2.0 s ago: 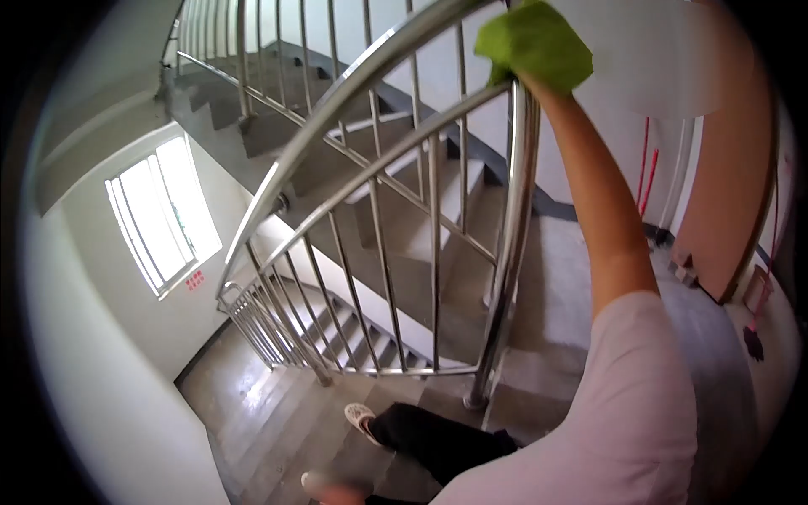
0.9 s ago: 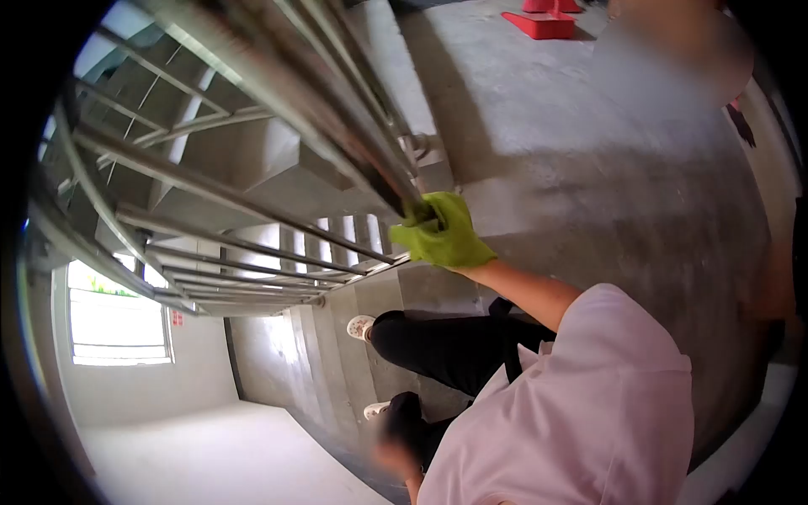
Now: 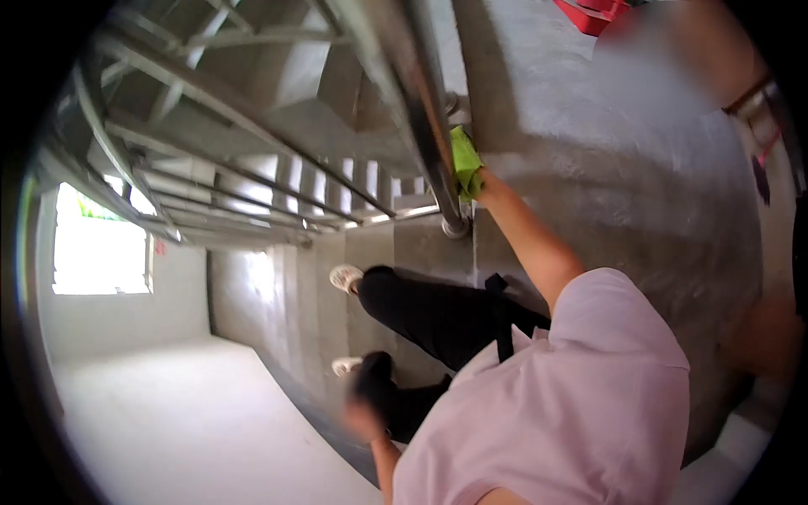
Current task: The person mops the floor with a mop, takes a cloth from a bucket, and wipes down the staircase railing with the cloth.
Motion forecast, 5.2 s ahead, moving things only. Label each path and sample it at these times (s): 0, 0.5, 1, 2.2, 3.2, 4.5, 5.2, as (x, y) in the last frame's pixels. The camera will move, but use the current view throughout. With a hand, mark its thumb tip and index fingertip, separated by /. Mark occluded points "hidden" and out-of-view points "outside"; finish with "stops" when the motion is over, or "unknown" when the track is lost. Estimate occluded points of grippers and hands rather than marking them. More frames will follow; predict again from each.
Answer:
green cleaning cloth: (466, 165) (464, 208) (473, 192) (473, 127) (423, 203) (428, 210) (456, 221)
right hand: (462, 149)/(454, 151) (456, 187)/(442, 193) (451, 174)/(442, 174) (463, 137)/(458, 127) (418, 206)/(418, 195) (426, 218)/(420, 209) (451, 222)/(451, 217)

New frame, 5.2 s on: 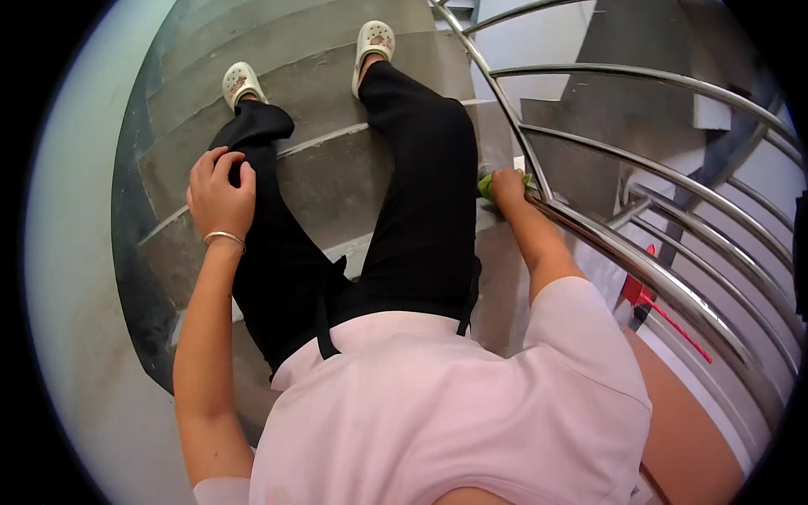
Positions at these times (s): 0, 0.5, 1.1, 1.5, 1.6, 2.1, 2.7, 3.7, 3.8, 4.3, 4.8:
green cleaning cloth: (497, 186) (554, 227) (557, 137) (503, 108) (498, 97) (507, 114) hidden hidden hidden hidden hidden
left hand: (240, 164)/(237, 159) (241, 164)/(237, 159) (242, 164)/(237, 159) (241, 162)/(236, 155) (240, 163)/(235, 155) (249, 157)/(241, 155) (255, 175)/(250, 164) (265, 163)/(259, 157) stops
right hand: (496, 182)/(499, 179) (550, 225)/(549, 213) (547, 129)/(549, 130) (507, 100)/(512, 101) (502, 88)/(505, 90) (510, 120)/(513, 120) unknown

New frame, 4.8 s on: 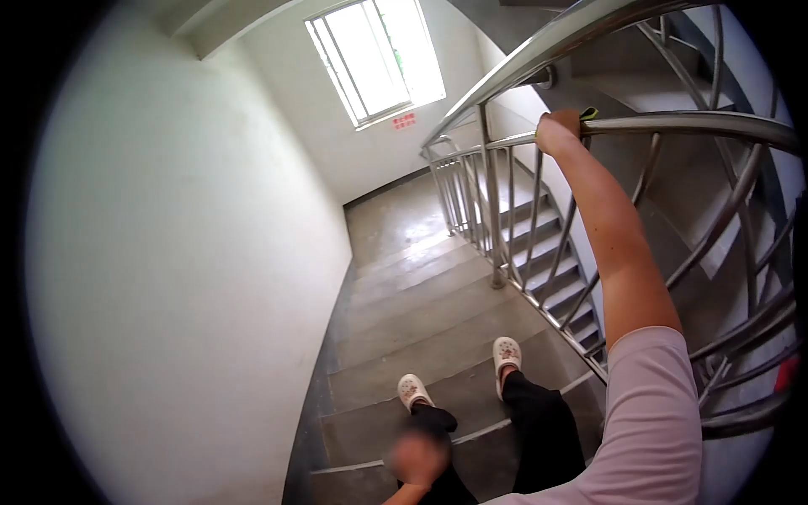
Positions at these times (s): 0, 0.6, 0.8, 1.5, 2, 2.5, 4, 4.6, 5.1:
green cleaning cloth: (583, 116) (690, 115) hidden hidden hidden hidden (596, 350) (586, 354) (567, 370)
left hand: (434, 445)/(430, 444) (438, 444)/(434, 442) (428, 449)/(423, 443) (428, 445)/(422, 438) (420, 436)/(413, 433) stops
right hand: (546, 135)/(551, 130) (648, 127)/(667, 118) unknown

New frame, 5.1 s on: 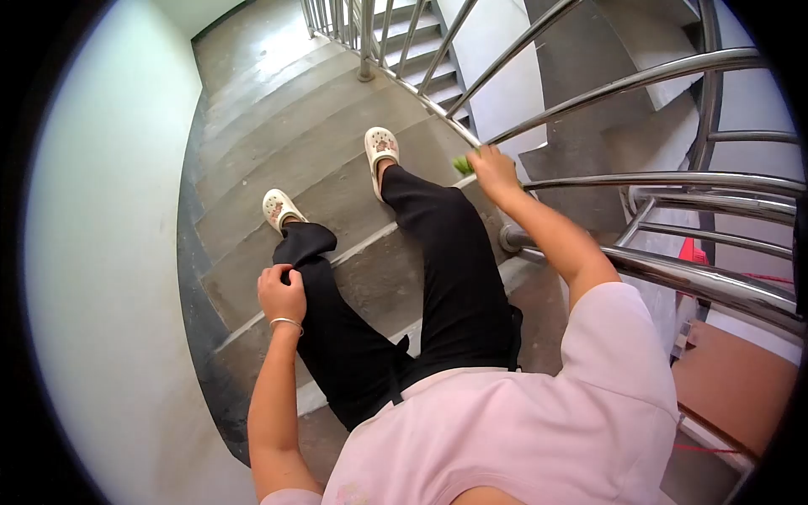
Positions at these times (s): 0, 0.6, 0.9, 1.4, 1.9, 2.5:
green cleaning cloth: (466, 164) (448, 121) (462, 129) (524, 170) (487, 166) (493, 208)
right hand: (478, 162)/(477, 159) (453, 124)/(457, 124) (460, 136)/(464, 131) (532, 185)/(529, 178) (493, 170)/(494, 169) (501, 215)/(501, 200)

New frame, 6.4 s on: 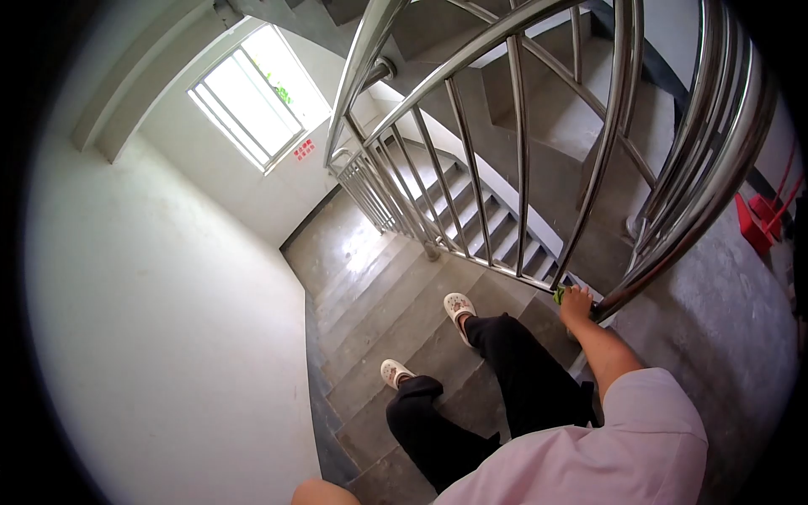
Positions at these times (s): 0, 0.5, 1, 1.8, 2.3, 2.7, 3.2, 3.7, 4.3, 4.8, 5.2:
green cleaning cloth: hidden hidden hidden (601, 116) (562, 256) (560, 268) (606, 119) (607, 58) (592, 163) (589, 169) (587, 179)

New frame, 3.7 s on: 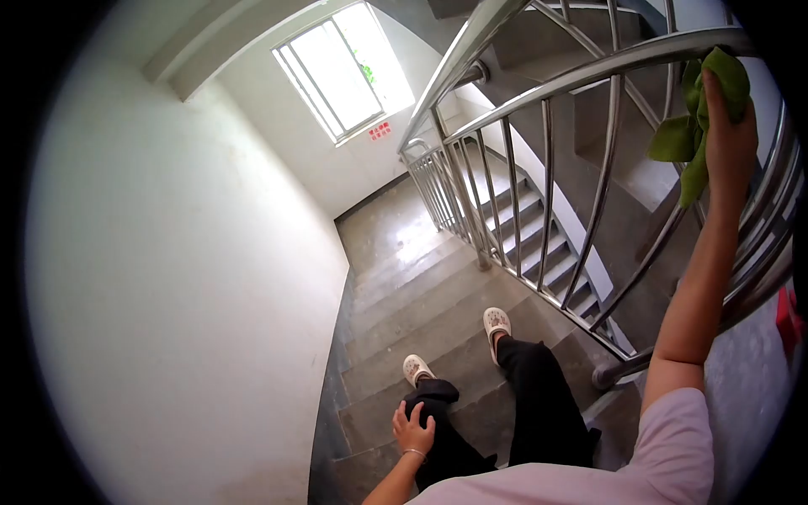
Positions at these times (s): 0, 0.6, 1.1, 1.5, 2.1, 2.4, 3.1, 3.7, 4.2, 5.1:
green cleaning cloth: (699, 120) (663, 219) (659, 224) (654, 233) (610, 302) (613, 300) (601, 322) (608, 237) (593, 188) (610, 118)
right hand: (701, 75)/(722, 81) (671, 197)/(689, 191) (666, 208)/(683, 203) (660, 220)/(681, 215) (607, 296)/(623, 295) (606, 296)/(626, 293) (591, 320)/(613, 317) (598, 242)/(617, 228) (591, 170)/(613, 159) (601, 93)/(609, 86)

